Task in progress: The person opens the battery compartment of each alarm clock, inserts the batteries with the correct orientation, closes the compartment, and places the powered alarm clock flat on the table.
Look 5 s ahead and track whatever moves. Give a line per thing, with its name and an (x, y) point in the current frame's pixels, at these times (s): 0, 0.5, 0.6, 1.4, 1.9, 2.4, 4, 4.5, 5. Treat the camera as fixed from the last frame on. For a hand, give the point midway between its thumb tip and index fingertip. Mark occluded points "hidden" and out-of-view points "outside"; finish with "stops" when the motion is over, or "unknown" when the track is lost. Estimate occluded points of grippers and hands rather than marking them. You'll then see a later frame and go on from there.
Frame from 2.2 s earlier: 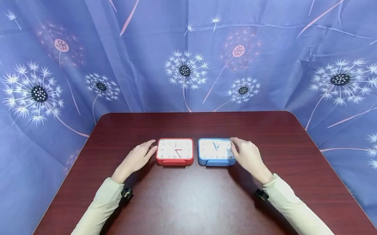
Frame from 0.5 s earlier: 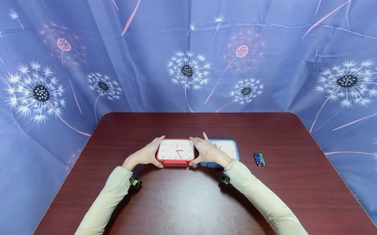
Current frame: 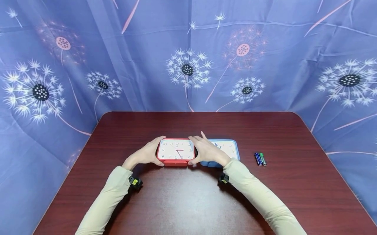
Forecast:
red alarm clock: (176, 151) (174, 150) (174, 150) (172, 149) (170, 148) (169, 148) (170, 139) (169, 138) (167, 138)
left hand: (167, 151) (165, 150) (164, 150) (163, 149) (161, 149) (159, 147) unknown
right hand: (190, 150) (189, 148) (188, 148) (188, 147) (186, 147) (185, 146) (186, 141) stops

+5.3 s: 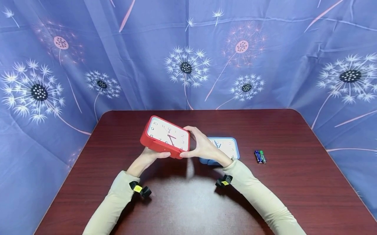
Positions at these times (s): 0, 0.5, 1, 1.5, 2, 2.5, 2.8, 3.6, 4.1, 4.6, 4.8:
red alarm clock: (166, 136) (166, 136) (166, 137) (170, 141) (174, 145) (175, 145) (175, 144) (177, 148) stops
right hand: (184, 142) (184, 144) (184, 144) (183, 134) (180, 135) (182, 137) (184, 137) (184, 141) (185, 145) (189, 144) (190, 144)

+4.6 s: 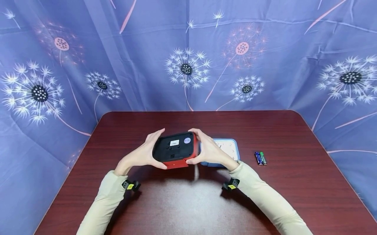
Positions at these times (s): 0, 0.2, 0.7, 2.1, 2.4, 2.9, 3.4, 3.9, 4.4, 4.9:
left hand: (168, 148) (164, 148) (163, 148) (163, 153) (163, 153) (163, 154) stops
right hand: (189, 146) (191, 145) (191, 145) (188, 151) (188, 151) (188, 152) stops

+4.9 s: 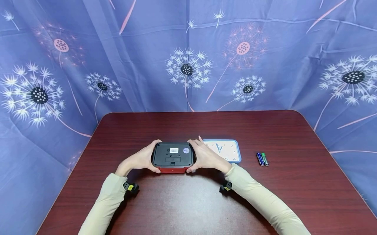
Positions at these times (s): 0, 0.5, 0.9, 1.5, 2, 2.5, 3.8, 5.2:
left hand: (164, 157) (164, 157) (164, 157) (164, 156) (168, 156) (173, 155) stops
right hand: (189, 156) (189, 157) (188, 156) (187, 156) (182, 154) (176, 158) stops

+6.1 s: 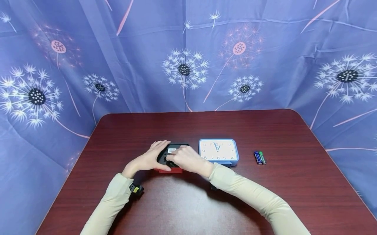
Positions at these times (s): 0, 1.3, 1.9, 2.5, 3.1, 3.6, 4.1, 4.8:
right hand: (173, 161) (181, 162) (182, 166) (183, 167) (182, 171) (185, 177) (189, 180) (190, 182)

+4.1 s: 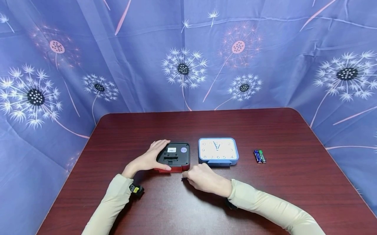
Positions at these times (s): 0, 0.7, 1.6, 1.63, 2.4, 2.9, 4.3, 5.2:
right hand: (189, 179) (190, 181) (191, 174) (191, 173) (219, 146) (234, 138) (255, 150) (254, 149)

